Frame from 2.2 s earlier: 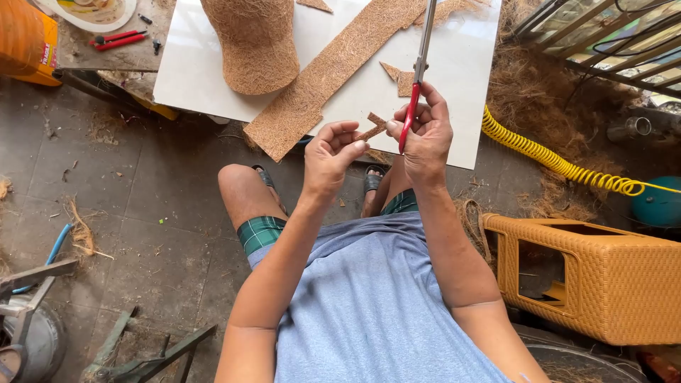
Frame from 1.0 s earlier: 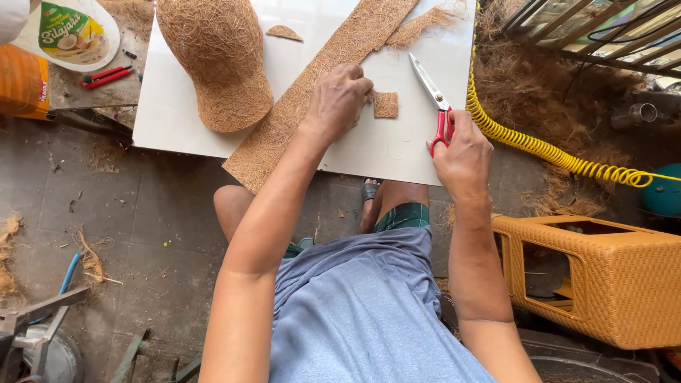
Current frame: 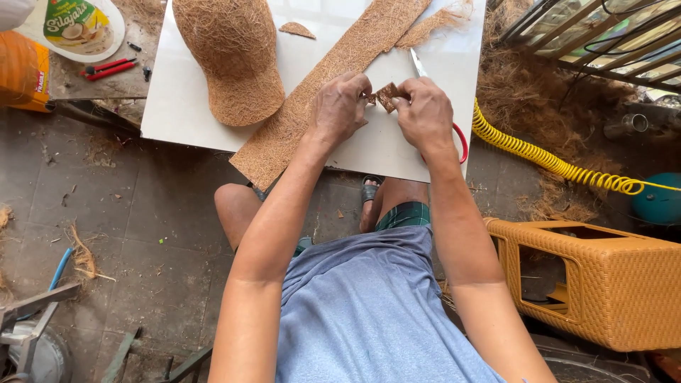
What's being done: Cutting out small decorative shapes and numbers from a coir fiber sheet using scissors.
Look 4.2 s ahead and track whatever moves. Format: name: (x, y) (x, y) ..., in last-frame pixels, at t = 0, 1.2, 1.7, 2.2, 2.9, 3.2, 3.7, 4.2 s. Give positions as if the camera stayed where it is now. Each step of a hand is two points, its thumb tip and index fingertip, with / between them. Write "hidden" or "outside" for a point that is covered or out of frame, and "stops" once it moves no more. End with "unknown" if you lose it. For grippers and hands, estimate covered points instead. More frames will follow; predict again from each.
red-handled scissors: (428, 81) (435, 108) (441, 116) (369, 193) (374, 193) (363, 196) (355, 190) (354, 190)
L-shaped coir cutout: (371, 99) (354, 126) stops
small square coir piece: (388, 97) (373, 137) (346, 123) (318, 127) (333, 126) stops
left hand: (363, 98)/(367, 96) (366, 149)/(361, 138) (339, 133)/(337, 128) (311, 136)/(306, 133) (325, 135)/(319, 126) stops
right hand: (396, 100)/(397, 94) (428, 144)/(435, 125) (441, 151)/(446, 128) (372, 236)/(381, 196) (378, 235)/(383, 198) (368, 237)/(374, 199) (358, 230)/(365, 192) (356, 229)/(363, 192)

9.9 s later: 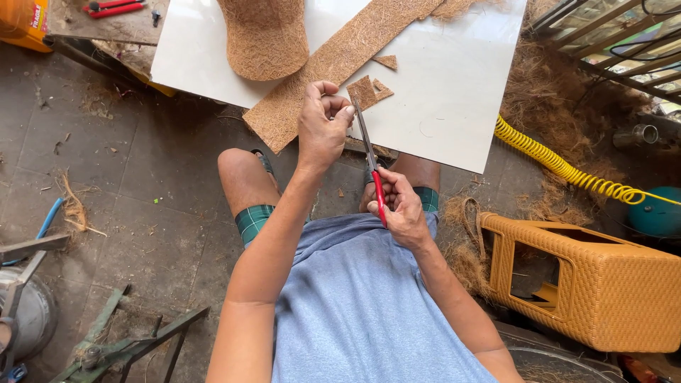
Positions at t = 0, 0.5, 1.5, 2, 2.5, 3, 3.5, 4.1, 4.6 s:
small square coir piece: (362, 94) (358, 96) (360, 102) (362, 101) (361, 103) (361, 101) (362, 102) (360, 104) (365, 109)
left hand: (349, 109)/(337, 89) (343, 102)/(342, 80) (340, 100)/(352, 90) stops
right hand: (369, 203)/(382, 167) (367, 205)/(380, 167) (367, 206)/(378, 168) (367, 205)/(378, 168) (367, 206)/(379, 169) (367, 205)/(378, 168) (367, 204)/(377, 167) (373, 206)/(383, 169) (381, 210)/(390, 171)

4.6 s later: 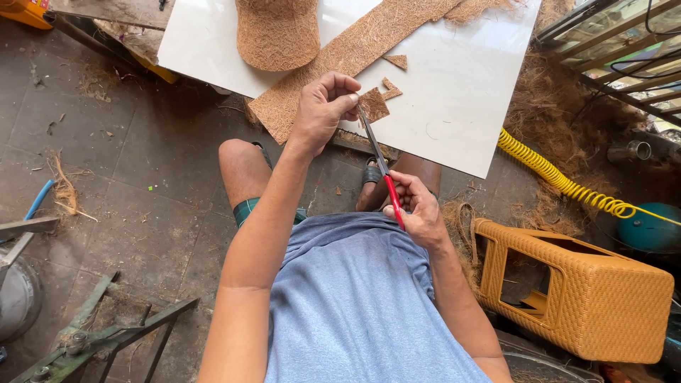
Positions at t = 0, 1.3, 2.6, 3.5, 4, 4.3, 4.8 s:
red-handled scissors: (383, 167) (389, 167) (384, 161) (383, 163) (383, 163) (376, 163) (453, 121)
small square coir piece: (373, 105) (365, 79) (371, 85) (370, 88) (369, 86) (362, 81) (376, 82)
left hand: (357, 98)/(359, 87) (347, 85)/(336, 74) (354, 91)/(336, 80) (353, 94)/(338, 81) (352, 94)/(335, 81) (345, 90)/(328, 80) (358, 91)/(337, 74)
right hand: (384, 208)/(394, 170) (393, 210)/(396, 174) (386, 203)/(390, 166) (384, 206)/(388, 169) (381, 206)/(390, 169) (376, 206)/(383, 170) (450, 156)/(460, 135)

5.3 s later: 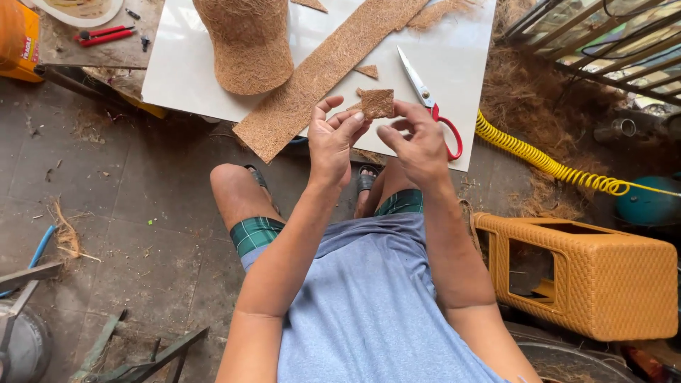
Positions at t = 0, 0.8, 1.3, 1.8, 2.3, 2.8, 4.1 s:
red-handled scissors: (430, 103) (430, 103) (430, 103) (430, 103) (430, 103) (428, 102) (370, 166)
small square coir piece: (378, 104) (363, 118) (364, 134) (364, 136) (349, 136) (343, 131) (331, 137)
left hand: (362, 114)/(340, 99) (344, 124)/(323, 97) (331, 129)/(327, 110) (346, 134)/(344, 127) (348, 134)/(345, 130) (343, 133)/(337, 127) (336, 136)/(336, 127)
right hand: (375, 127)/(386, 103) (387, 159)/(386, 152) (370, 138)/(375, 130) (367, 139)/(373, 139) (411, 127)/(414, 130) (429, 142)/(435, 118) (384, 208)/(383, 168)

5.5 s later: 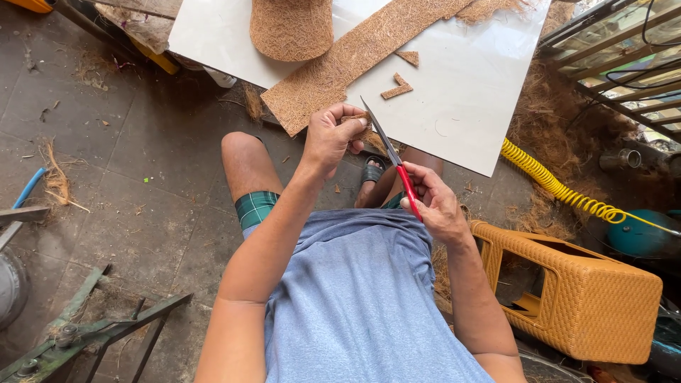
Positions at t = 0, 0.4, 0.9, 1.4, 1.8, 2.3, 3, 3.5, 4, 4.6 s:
red-handled scissors: (395, 159) (396, 160) (397, 162) (397, 162) (399, 163) (408, 155) (405, 147) (408, 143) (439, 94) (418, 100)
small square coir piece: (358, 121) (360, 121) (361, 121) (362, 124) (364, 127) (366, 126) (371, 112) (369, 107) (400, 137) (396, 149)
left hand: (366, 121)/(365, 114) (366, 123)/(365, 115) (366, 124)/(366, 118) (365, 127)/(365, 121) (366, 128)/(366, 122) (366, 124)/(368, 118) (365, 110)/(360, 104) (362, 113)/(356, 105) (392, 144)/(386, 125) (386, 142)/(390, 131)
right hand: (402, 201)/(406, 161) (403, 202)/(407, 162) (407, 203)/(409, 164) (410, 205)/(411, 166) (410, 206)/(412, 167) (413, 196)/(420, 158) (407, 192)/(410, 156) (402, 186)/(417, 150) (404, 141)/(444, 107) (400, 151)/(430, 108)

